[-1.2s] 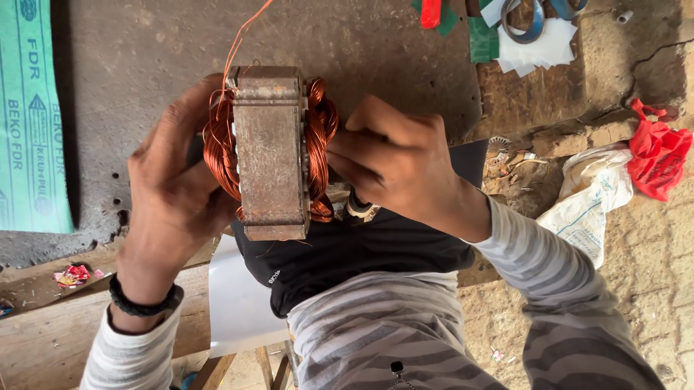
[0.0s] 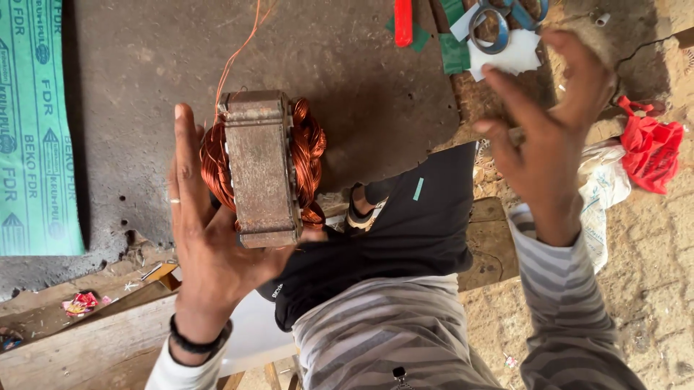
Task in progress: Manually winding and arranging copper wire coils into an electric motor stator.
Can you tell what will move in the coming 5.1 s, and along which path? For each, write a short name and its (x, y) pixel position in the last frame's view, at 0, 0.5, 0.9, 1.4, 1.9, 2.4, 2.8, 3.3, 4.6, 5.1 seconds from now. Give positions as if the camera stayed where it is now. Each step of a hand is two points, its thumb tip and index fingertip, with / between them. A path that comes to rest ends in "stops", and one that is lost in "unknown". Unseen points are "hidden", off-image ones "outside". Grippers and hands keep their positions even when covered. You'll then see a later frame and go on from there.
small white insulation paper piece: hidden (479, 112) (476, 128) (473, 131) (473, 130) hidden hidden hidden hidden hidden
small white insulation paper piece: hidden hidden hidden hidden hidden hidden hidden (480, 99) (472, 126) (469, 130)
left hand: (320, 224)/(274, 167) (313, 225)/(278, 171) (290, 230)/(256, 149) (287, 233)/(262, 166) (284, 227)/(260, 169) (285, 228)/(260, 165) (286, 227)/(261, 163) (286, 226)/(262, 162) (284, 225)/(262, 167) (283, 225)/(259, 170)
right hand: (484, 104)/(492, 72) (463, 154)/(488, 115) (482, 131)/(485, 130) (495, 112)/(477, 102) (483, 118)/(476, 108) (510, 93)/(497, 98) (477, 113)/(482, 88) (479, 127)/(494, 71) (480, 125)/(481, 130) (496, 122)/(480, 118)

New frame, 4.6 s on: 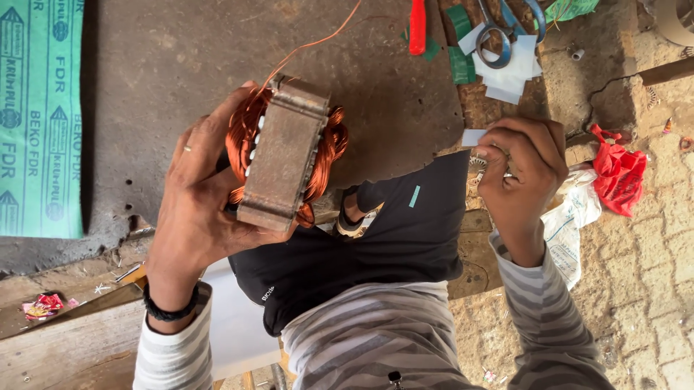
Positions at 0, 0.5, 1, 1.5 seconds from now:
motor stator with copper windings: (284, 154) (289, 149) (297, 150) (300, 151)
left hand: (295, 216)/(282, 156) (295, 215)/(279, 158) (302, 225)/(278, 155) (302, 236)/(276, 155)
right hand: (481, 137)/(482, 142) (495, 136)/(482, 130) (349, 177)/(344, 173) (340, 175)/(331, 169)

